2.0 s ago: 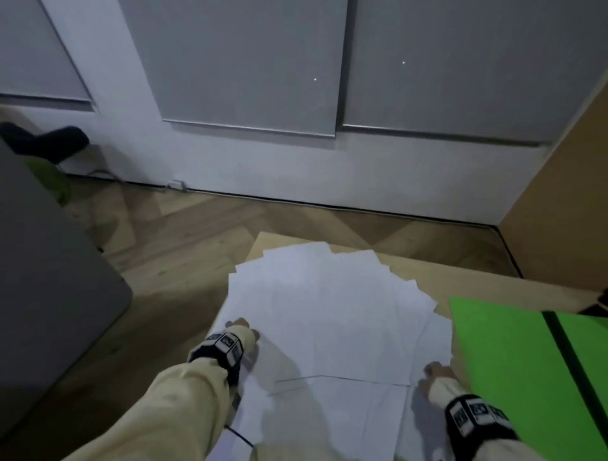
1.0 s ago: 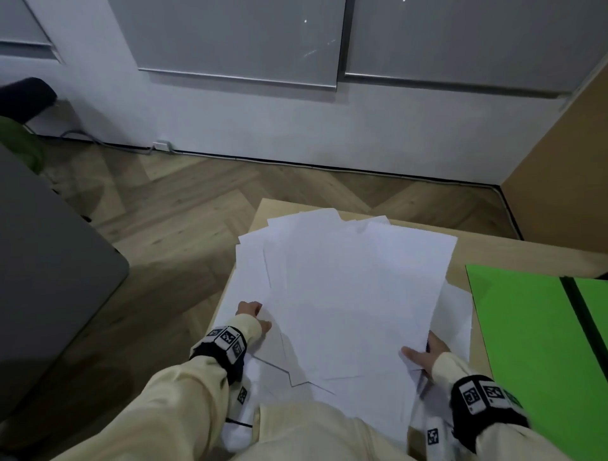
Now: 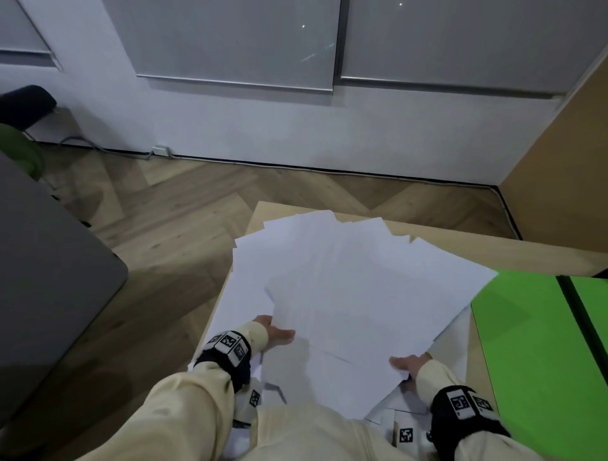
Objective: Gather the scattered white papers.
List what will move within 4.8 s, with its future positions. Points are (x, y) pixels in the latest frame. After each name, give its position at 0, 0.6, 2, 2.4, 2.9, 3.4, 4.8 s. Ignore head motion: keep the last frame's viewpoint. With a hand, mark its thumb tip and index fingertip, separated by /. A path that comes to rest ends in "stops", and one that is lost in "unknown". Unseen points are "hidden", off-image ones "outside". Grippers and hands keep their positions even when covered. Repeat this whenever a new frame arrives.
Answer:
stack of white papers: (347, 309) (340, 300) (340, 329) (333, 328) (330, 324) (333, 325) (331, 320)
left hand: (293, 332)/(276, 328) (262, 320)/(255, 327) (277, 332)/(255, 335) (270, 322)/(258, 324) (276, 318)/(256, 306) (282, 316)/(259, 309) (273, 319)/(264, 323)
right hand: (395, 353)/(408, 356) (417, 328)/(417, 338) (424, 349)/(436, 345) (403, 346)/(403, 340) (394, 317)/(397, 321) (402, 316)/(396, 319) (387, 373)/(402, 382)

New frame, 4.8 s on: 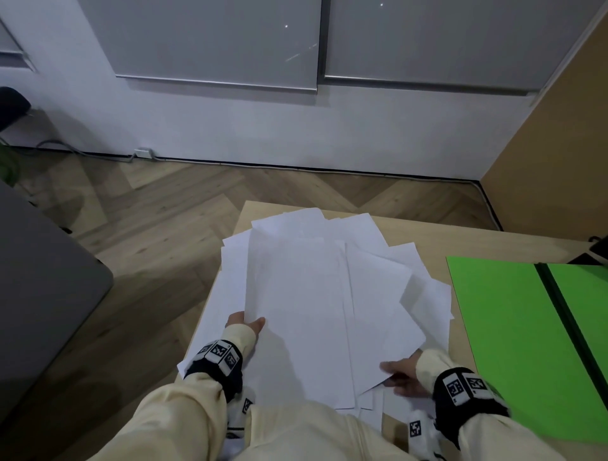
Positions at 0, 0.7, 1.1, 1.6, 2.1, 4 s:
stack of white papers: (321, 316) (325, 312) (338, 317) (326, 315) (320, 311) (339, 322)
left hand: (264, 317)/(255, 322) (288, 323)/(284, 315) (292, 326)/(284, 316) (224, 337)/(192, 337) (247, 327)/(218, 320) (254, 357)/(231, 335)
right hand: (378, 365)/(393, 372) (400, 340)/(398, 350) (392, 360)/(399, 355) (389, 348)/(398, 346) (360, 341)/(382, 340) (429, 363)/(435, 371)

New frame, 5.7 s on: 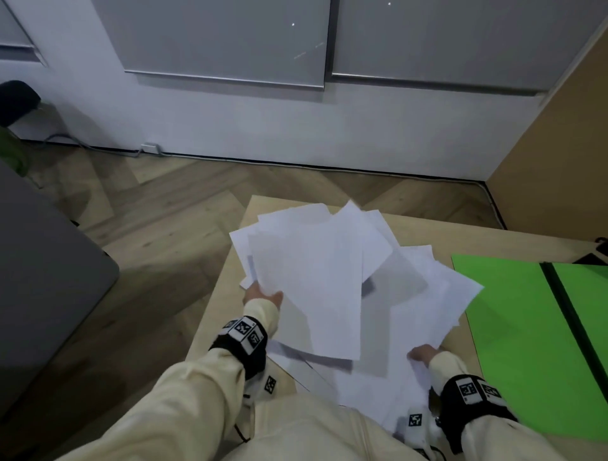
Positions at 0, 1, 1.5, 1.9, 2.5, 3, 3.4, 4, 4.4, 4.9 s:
stack of white papers: (347, 304) (358, 302) (361, 297) (352, 293) (348, 300) (324, 304) (324, 306) (321, 308) stops
white paper sheet: hidden hidden hidden hidden hidden hidden hidden hidden (406, 310) (418, 290)
left hand: (282, 291)/(268, 284) (305, 302)/(306, 289) (314, 294)/(290, 281) (296, 301)/(239, 282) (267, 306)/(245, 278) (277, 293)/(258, 287) (274, 301)/(250, 303) (266, 302)/(245, 305) (267, 299)/(245, 305) (262, 300)/(241, 302)
right hand: (410, 354)/(418, 359) (405, 345)/(417, 355) (411, 321)/(427, 329) (445, 305)/(447, 298) (440, 311)/(448, 310) (378, 311)/(389, 307) (388, 295)/(392, 297) (388, 313)/(390, 322) (381, 329)/(386, 335) (441, 303)/(446, 308)

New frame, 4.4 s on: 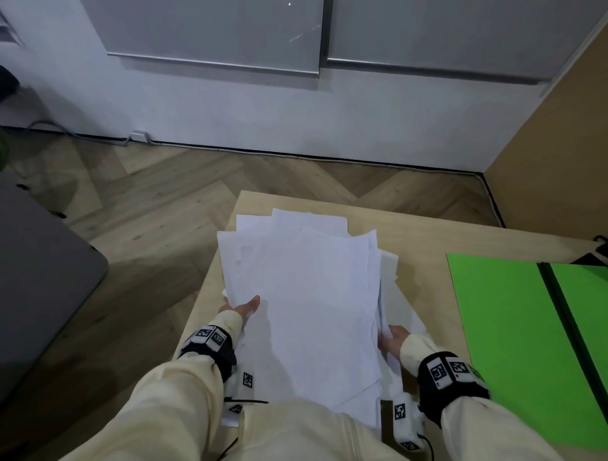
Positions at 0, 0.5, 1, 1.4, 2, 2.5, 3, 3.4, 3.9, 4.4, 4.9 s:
stack of white papers: (306, 312) (308, 312) (302, 312) (312, 313) (318, 312) (314, 311) (309, 309) (303, 312) (306, 321) (327, 316) (336, 302)
white paper sheet: (399, 314) (412, 293) (419, 219) (317, 313) hidden hidden hidden hidden hidden hidden hidden
white paper sheet: hidden hidden hidden (410, 317) (404, 329) (398, 339) (407, 301) (425, 254) (342, 292) hidden hidden
left hand: (256, 302)/(234, 308) (250, 303)/(228, 304) (264, 297)/(239, 300) (274, 289)/(251, 295) (274, 301)/(254, 297) (251, 303)/(234, 306) (249, 303)/(228, 301) (241, 304)/(227, 303) (267, 299)/(252, 304) (285, 313)/(255, 304) (283, 304)/(261, 295)
right hand: (373, 334)/(378, 339) (436, 307)/(440, 312) (431, 254)/(445, 255) (356, 311)/(366, 306) (406, 325)/(413, 313) (382, 343)/(403, 334) (396, 302)/(411, 315) (455, 246)/(457, 247) (394, 263)/(399, 267) (378, 315)/(405, 303) (369, 328)/(380, 331)

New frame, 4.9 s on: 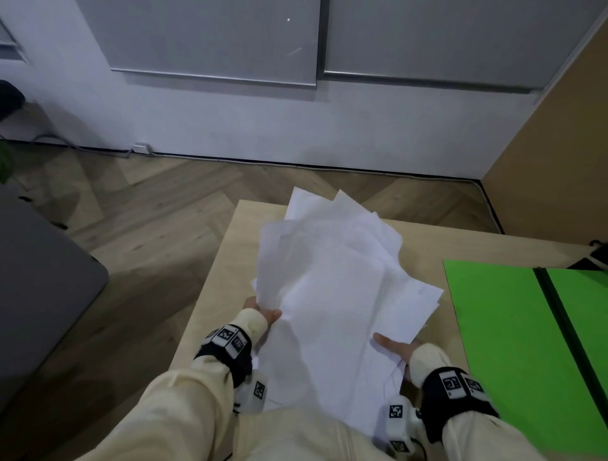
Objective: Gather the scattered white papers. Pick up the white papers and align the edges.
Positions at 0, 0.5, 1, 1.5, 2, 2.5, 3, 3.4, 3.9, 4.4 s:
stack of white papers: (333, 309) (324, 288) (345, 224) (355, 214) (362, 228) (364, 218) (361, 234) (367, 251) (366, 250) (366, 267)
left hand: (279, 312)/(258, 303) (268, 302)/(249, 286) (296, 259)/(278, 241) (300, 255)/(274, 229) (300, 258)/(279, 233) (299, 253)/(283, 224) (285, 254)/(270, 240) (301, 263)/(288, 246) (295, 247)/(277, 223) (302, 291)/(306, 252)
right hand: (365, 335)/(377, 338) (356, 313)/(394, 310) (381, 273)/(396, 267) (390, 270)/(408, 256) (401, 251)/(411, 249) (397, 262)/(415, 251) (398, 268)/(417, 255) (379, 277)/(380, 274) (393, 270)/(404, 259) (398, 289)/(422, 285)

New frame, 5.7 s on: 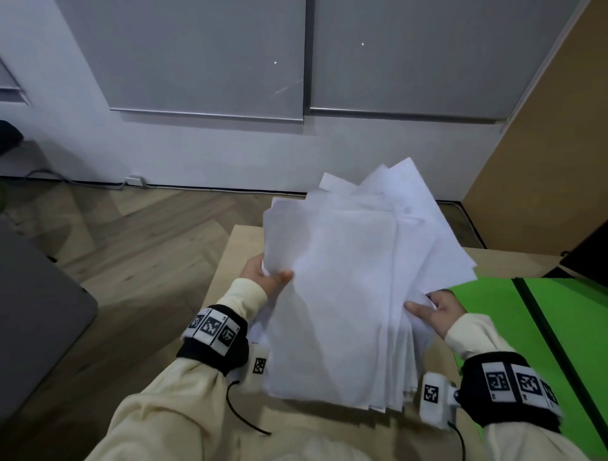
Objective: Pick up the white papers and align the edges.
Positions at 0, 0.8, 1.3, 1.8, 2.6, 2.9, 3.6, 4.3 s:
stack of white papers: (347, 290) (312, 360) (307, 358) (307, 358) (307, 358) (309, 358) (305, 361) (307, 365)
small bunch of white papers: hidden hidden hidden (387, 357) (391, 341) (383, 347) (412, 260) (312, 350)
left hand: (291, 274)/(283, 264) (242, 323)/(226, 330) (254, 310)/(252, 320) (249, 324)/(243, 325) (248, 326)/(237, 328) (258, 332)/(244, 337) (257, 340)/(243, 339) (259, 305)/(238, 328)
right hand: (397, 300)/(411, 315) (373, 348)/(374, 346) (373, 346)/(361, 337) (385, 312)/(383, 307) (424, 347)/(414, 327) (390, 327)/(397, 324) (465, 247)/(466, 247) (353, 324)/(343, 319)

